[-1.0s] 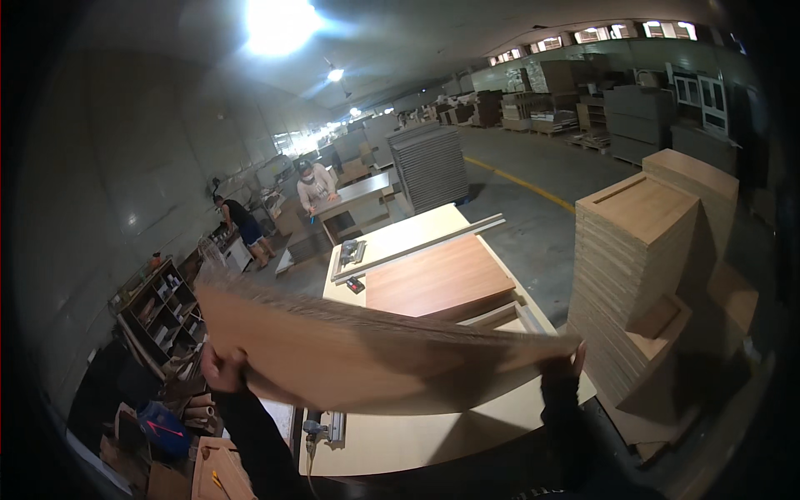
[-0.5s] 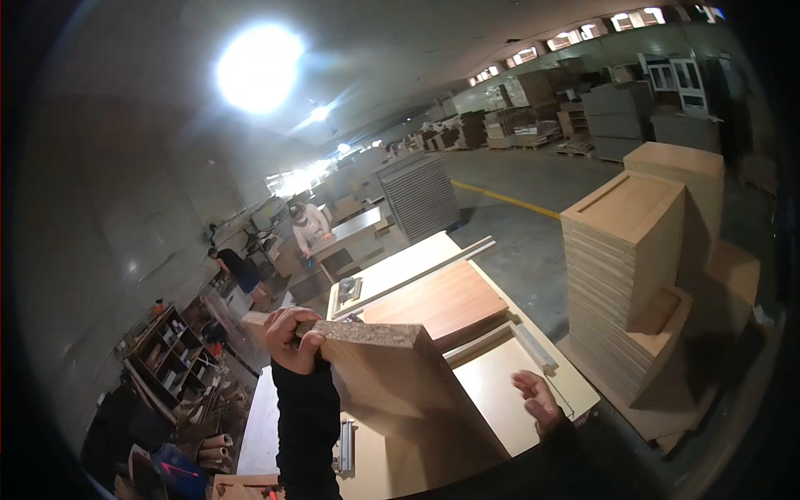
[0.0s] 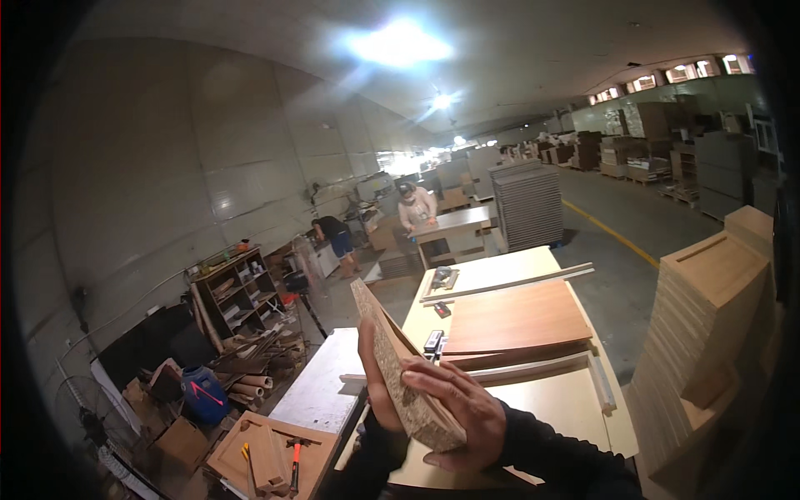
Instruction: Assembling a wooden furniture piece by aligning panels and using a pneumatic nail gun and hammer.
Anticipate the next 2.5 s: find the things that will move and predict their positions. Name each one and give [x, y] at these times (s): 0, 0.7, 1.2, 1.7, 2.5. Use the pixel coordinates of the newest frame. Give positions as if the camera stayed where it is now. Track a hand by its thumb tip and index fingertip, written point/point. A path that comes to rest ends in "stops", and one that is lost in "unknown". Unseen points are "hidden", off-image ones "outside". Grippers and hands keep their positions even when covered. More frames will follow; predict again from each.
wooden chipboard panel: [402, 369] [369, 400] [369, 374] [449, 355] [464, 366]
left hand: [385, 353]/[376, 323] [472, 476]/[415, 432] [418, 448]/[395, 391] [396, 383]/[409, 329] [353, 390]/[362, 367]
right hand: [432, 456]/[414, 374] [383, 442]/[364, 416] [365, 384]/[361, 371] [436, 333]/[418, 304] [424, 375]/[422, 344]

